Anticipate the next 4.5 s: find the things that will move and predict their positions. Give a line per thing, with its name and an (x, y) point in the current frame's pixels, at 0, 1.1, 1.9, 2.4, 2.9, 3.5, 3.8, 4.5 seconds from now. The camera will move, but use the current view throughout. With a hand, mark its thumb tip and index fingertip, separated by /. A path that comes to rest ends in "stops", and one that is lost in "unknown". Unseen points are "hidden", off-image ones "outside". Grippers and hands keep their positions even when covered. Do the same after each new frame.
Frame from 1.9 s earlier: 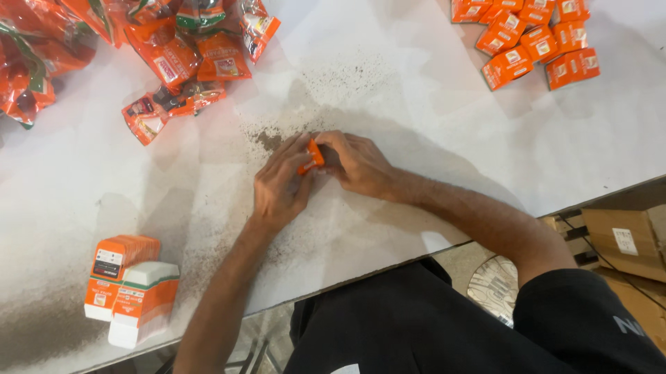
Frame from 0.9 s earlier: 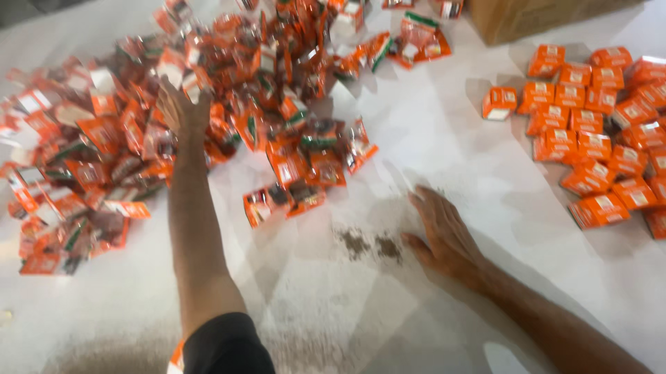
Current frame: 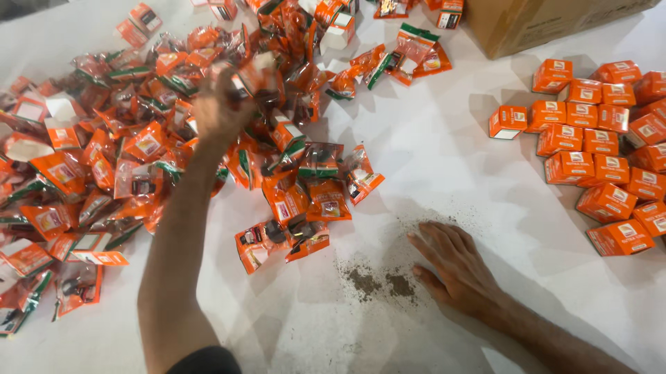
small orange carton: hidden (321, 288) (393, 262) (393, 262) (496, 230) (589, 211) stops
small orange carton: hidden (386, 156) (406, 187) (406, 187) (406, 187) (433, 264) (427, 273) (412, 286)
small orange carton: hidden hidden hidden (309, 99) (315, 117) stops
orange and green plastic packet: hidden hidden hidden (329, 224) (329, 224) (321, 222) (341, 238) (422, 320)
left hand: (250, 97)/(232, 62) (331, 88)/(324, 73) (354, 85)/(365, 59) (339, 171)/(346, 150) (408, 229)/(400, 199) (335, 221)/(345, 192) (340, 232)/(342, 210) (412, 314)/(415, 313)
right hand: (416, 269)/(412, 234) (413, 275)/(405, 245) (407, 293)/(402, 253) (415, 268)/(414, 225) (461, 236)/(471, 208) (433, 284)/(439, 246) (431, 294)/(433, 258) (415, 308)/(417, 274)

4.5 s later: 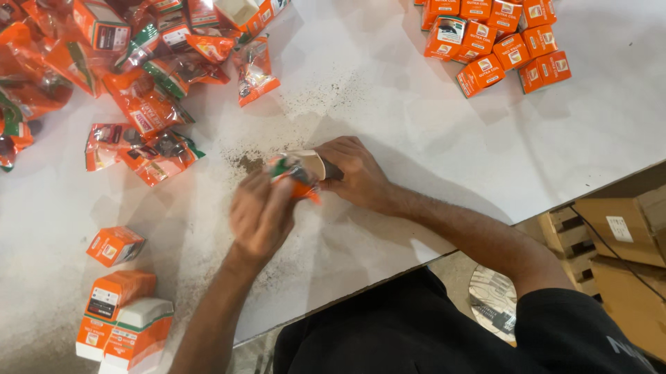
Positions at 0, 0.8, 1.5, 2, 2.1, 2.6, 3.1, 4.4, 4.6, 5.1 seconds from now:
small orange carton: (312, 166) (300, 163) (305, 167) (315, 171) (316, 174) (404, 30) stops
small orange carton: (253, 10) (253, 10) (253, 10) hidden hidden hidden (332, 124) (325, 156) (327, 154) (324, 143)
orange and green plastic packet: (295, 178) (301, 164) hidden hidden hidden hidden hidden hidden hidden hidden
orange and green plastic packet: (254, 73) (254, 73) (254, 73) (254, 73) (254, 73) (254, 73) (254, 73) (320, 153) (321, 151) (325, 149)
left hand: (301, 184)/(294, 176) (303, 159)/(288, 146) (304, 173)/(305, 154) (317, 186)/(308, 179) (316, 186)/(308, 184) (231, 19)/outside (301, 117)/(303, 82) (337, 178)/(315, 156) (337, 168)/(311, 153) (334, 160)/(318, 153)
right hand: (319, 187)/(314, 153) (317, 185)/(314, 144) (318, 180)/(315, 157) (318, 183)/(313, 155) (318, 183)/(310, 157) (329, 146)/(340, 97) (327, 148)/(341, 93) (318, 176)/(327, 140) (318, 171)/(328, 137) (330, 168)/(335, 118)

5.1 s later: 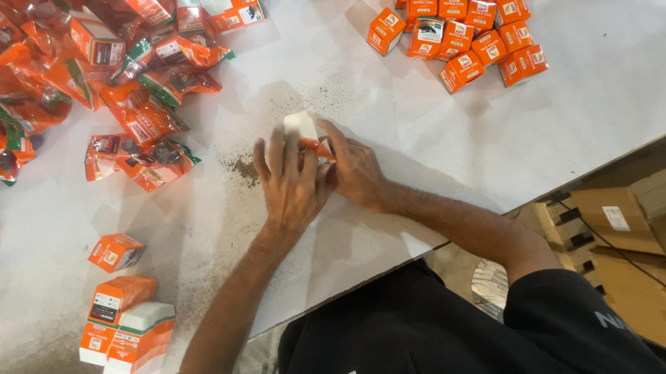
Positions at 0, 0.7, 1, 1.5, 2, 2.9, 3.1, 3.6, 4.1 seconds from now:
small orange carton: (313, 143) (313, 154) (309, 159) (308, 161) (306, 155) (294, 157) (293, 160) (301, 165) (302, 170)
orange and green plastic packet: (315, 151) (301, 161) (281, 152) (305, 169) (309, 162) (296, 159) (294, 166) hidden hidden
left hand: (325, 161)/(310, 155) (311, 164)/(293, 149) (292, 165)/(269, 146) (302, 184)/(310, 161) (309, 160)/(309, 153) (296, 156)/(286, 153) (278, 161)/(287, 158) (291, 164)/(296, 149) (304, 182)/(302, 161)
right hand: (322, 169)/(323, 120) (309, 183)/(323, 115) (305, 192)/(314, 153) (304, 187)/(314, 145) (313, 181)/(310, 128) (312, 178)/(301, 146) (312, 175)/(296, 151) (312, 183)/(302, 157) (315, 183)/(308, 164)

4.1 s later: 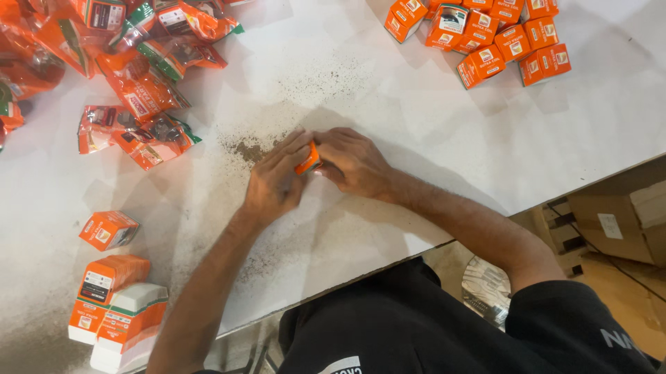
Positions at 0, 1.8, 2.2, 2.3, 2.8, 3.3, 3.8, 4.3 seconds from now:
small orange carton: (308, 158) (366, 51) outside stops
small orange carton: hidden hidden hidden (302, 56) (314, 104) (309, 116) (310, 129) (303, 132)
orange and green plastic packet: (199, 20) (199, 20) (199, 20) (199, 20) (212, 26) (281, 143) (316, 139) (308, 133)
left hand: (309, 169)/(308, 148) (260, 94)/(239, 57) outside (280, 47)/(281, 38) (256, 58)/(245, 42) (282, 150)/(281, 133) (319, 148)/(305, 134) (303, 128)/(294, 122)
right hand: (319, 172)/(314, 151) (345, 114)/(341, 85) (332, 114)/(347, 63) (328, 108)/(347, 53) (317, 128)/(321, 86) (315, 138)/(315, 100) (313, 155)/(315, 126) (314, 157)/(315, 114)

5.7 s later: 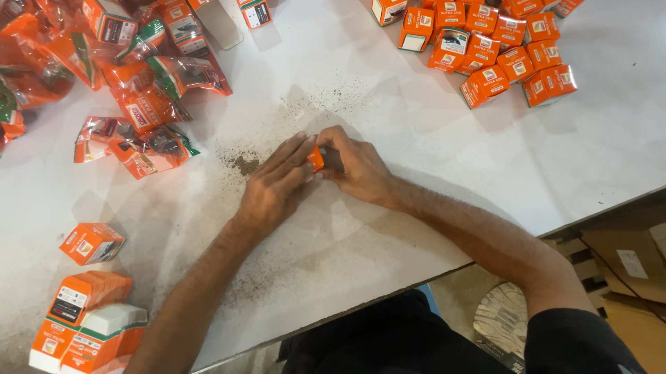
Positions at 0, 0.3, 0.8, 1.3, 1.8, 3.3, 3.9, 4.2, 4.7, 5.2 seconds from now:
small orange carton: (315, 159) (319, 158) (415, 39) stops
small orange carton: (254, 11) (254, 11) (254, 11) (365, 74) (320, 119) (304, 145) (310, 148) (311, 151) (308, 152) (372, 18)
orange and green plastic packet: outside outside outside outside (310, 35) (304, 151) hidden hidden hidden hidden
left hand: (314, 176)/(308, 169) (308, 179)/(316, 166) (277, 39)/outside (334, 69)/(337, 63) (302, 39)/(308, 16) (291, 151)/(297, 142) (310, 164)/(305, 144) (307, 159)/(303, 153) (313, 175)/(310, 163) outside
right hand: (319, 173)/(322, 140) (317, 173)/(323, 140) (338, 132)/(351, 75) (353, 104)/(354, 75) (329, 147)/(332, 101) (325, 164)/(306, 138) (322, 166)/(316, 130) (320, 169)/(310, 132) (319, 172)/(305, 134) (337, 132)/(341, 80)

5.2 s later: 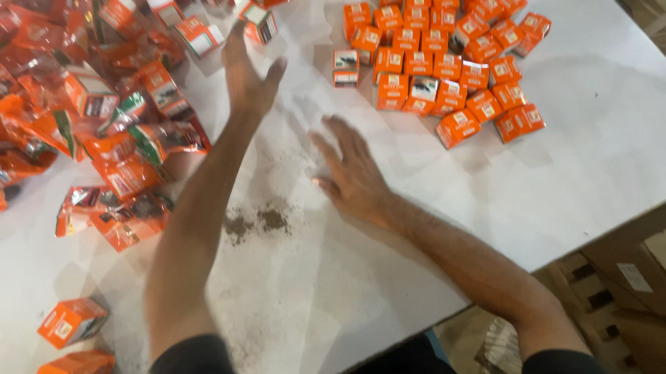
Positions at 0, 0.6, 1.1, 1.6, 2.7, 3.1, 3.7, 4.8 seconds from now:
small orange carton: (257, 22) (311, 157) (294, 195) (277, 197) (285, 193) (293, 202) (296, 194) (362, 87)
small orange carton: (163, 89) (163, 89) (163, 89) (163, 89) (163, 89) (163, 89) (163, 89) (288, 198)
orange and green plastic packet: (170, 139) (170, 139) (242, 167) (289, 194) (293, 192) hidden hidden hidden
orange and green plastic packet: (132, 219) (132, 219) (132, 219) (132, 219) (132, 219) (132, 219) (132, 219) (178, 210)
left hand: (287, 54)/(241, 5) (246, 153)/(261, 118) (256, 180)/(245, 164) (298, 203)/(288, 183) (282, 177)/(287, 180) (304, 203)/(298, 182) (289, 202)/(288, 186) (200, 221)/(194, 190)
right hand: (321, 178)/(319, 130) (319, 174)/(324, 131) (309, 202)/(307, 166) (306, 208)/(296, 176) (308, 203)/(298, 180) (309, 202)/(310, 171) (309, 191)/(302, 160) (298, 220)/(287, 182)

